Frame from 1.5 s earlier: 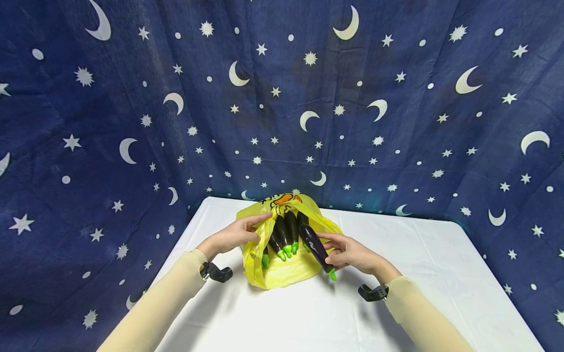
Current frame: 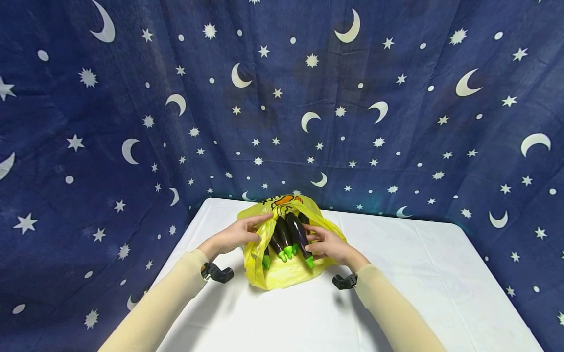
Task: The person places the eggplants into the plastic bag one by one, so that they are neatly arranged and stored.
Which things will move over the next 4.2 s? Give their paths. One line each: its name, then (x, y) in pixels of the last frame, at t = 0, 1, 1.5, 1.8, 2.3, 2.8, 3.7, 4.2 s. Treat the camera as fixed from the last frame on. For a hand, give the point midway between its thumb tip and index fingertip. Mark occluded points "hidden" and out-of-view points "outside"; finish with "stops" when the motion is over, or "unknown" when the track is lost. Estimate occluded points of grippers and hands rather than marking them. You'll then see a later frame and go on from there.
dark purple eggplant with green stem: (299, 237) (306, 232) (310, 230) (312, 229) (314, 226) (315, 226) stops
right hand: (306, 237) (311, 231) (318, 231) (320, 231) (322, 228) (321, 229) (322, 235) (324, 236)

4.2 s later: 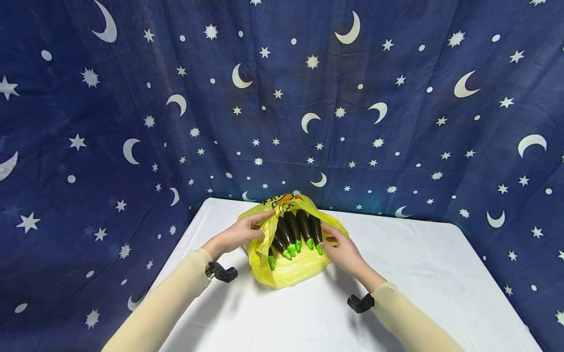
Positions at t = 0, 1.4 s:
right hand: (324, 235) (385, 245)

